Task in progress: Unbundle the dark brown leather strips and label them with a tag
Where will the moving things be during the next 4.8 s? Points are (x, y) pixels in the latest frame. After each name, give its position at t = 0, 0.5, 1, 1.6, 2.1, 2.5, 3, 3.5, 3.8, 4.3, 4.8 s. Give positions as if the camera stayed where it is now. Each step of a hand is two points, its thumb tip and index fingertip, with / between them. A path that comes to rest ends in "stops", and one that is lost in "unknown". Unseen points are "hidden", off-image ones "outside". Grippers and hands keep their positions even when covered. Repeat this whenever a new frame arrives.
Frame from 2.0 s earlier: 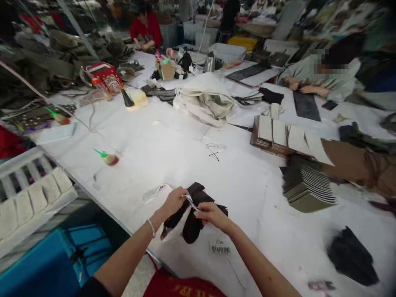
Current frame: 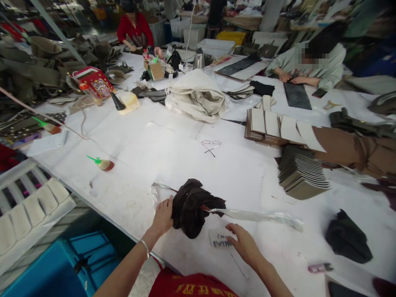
white paper tag marked 520: (220, 239) (217, 242) (221, 243) (227, 245) (232, 244) (231, 240) (232, 235) stops
left hand: (168, 219)/(173, 197) (182, 230)/(190, 216) (218, 243)/(219, 240) (224, 241)/(224, 234) (235, 242)/(230, 237) (229, 244)/(228, 242) (227, 251)/(236, 243) (225, 251)/(234, 242) (225, 253)/(235, 244) (205, 275)/(205, 281) (196, 281)/(196, 288)
right hand: (230, 238)/(226, 230) (221, 241)/(226, 242) (214, 252)/(212, 247) (233, 245)/(235, 252) (239, 248)/(240, 244) (244, 236)/(246, 236) (243, 225)/(240, 222) (246, 234)/(236, 221) (256, 236)/(250, 225) (262, 274)/(265, 283) (268, 279)/(270, 289)

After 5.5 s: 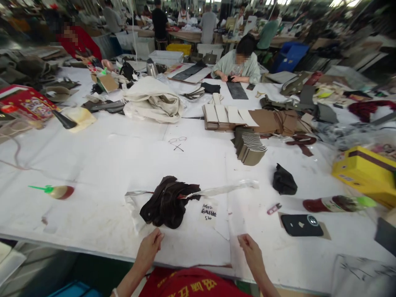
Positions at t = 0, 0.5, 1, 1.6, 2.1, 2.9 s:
left hand: (163, 233)/(159, 243) (152, 249)/(147, 257) (139, 258)/(147, 256) (206, 277)/(216, 275) (210, 281)/(215, 282) unknown
right hand: (241, 237)/(241, 243) (224, 244)/(223, 243) (222, 270)/(217, 263) (222, 274)/(219, 267) (229, 279)/(225, 272) (227, 275)/(226, 276)

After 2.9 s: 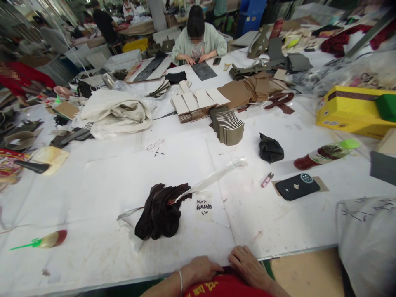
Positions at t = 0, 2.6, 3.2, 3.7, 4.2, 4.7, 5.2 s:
dark brown leather strip bundle: (168, 213) (168, 213) (168, 213) (168, 213) (166, 210) (163, 210) (160, 212)
dark brown leather strip stack: (148, 210) (148, 210) (148, 210) (148, 210) (149, 211) (148, 209) (139, 205)
long white tie strip: (192, 190) (192, 190) (190, 191) (179, 192) (186, 190) stops
right hand: (232, 263)/(231, 264) (209, 238)/(208, 238) (185, 224)/(186, 221) (172, 206)/(174, 204) (160, 223)/(169, 207) (163, 221)/(168, 208) (177, 203)/(178, 195)

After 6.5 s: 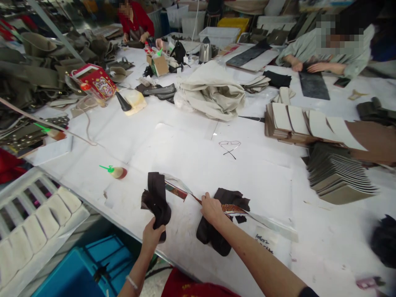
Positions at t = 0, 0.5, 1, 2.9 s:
dark brown leather strip bundle: (220, 221) (224, 222) (248, 215) (312, 225)
long white tie strip: (213, 205) (212, 204) (230, 191) (274, 188)
white paper tag marked 520: (265, 245) (265, 245) hidden (274, 252)
left hand: (163, 226)/(163, 220) (202, 225)/(192, 209) (243, 217)/(234, 202) (283, 264)/(274, 250)
right hand: (204, 205)/(203, 202) (212, 205)/(209, 203) (237, 194)/(233, 192) (301, 258)/(297, 263)

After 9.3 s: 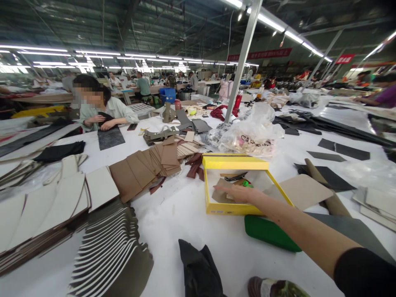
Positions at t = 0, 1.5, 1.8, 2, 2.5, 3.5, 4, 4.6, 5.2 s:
white paper tag marked 520: hidden hidden (188, 262) (203, 212) (231, 201) (230, 214) (227, 215) (216, 210) (216, 210)
yellow cardboard box: (241, 188) (241, 188) (242, 197) (244, 201) (247, 203) (242, 198) stops
beige card tag: hidden (296, 228) hidden hidden hidden (313, 233) (299, 221) (287, 211) (312, 199)
right hand: (233, 199)/(218, 186) (271, 215)/(264, 207) (281, 229)/(278, 231) (283, 233)/(283, 238) (283, 233)/(282, 239) (286, 215)/(276, 215) (245, 223)/(245, 216) (263, 199)/(265, 201) (270, 188)/(272, 190)

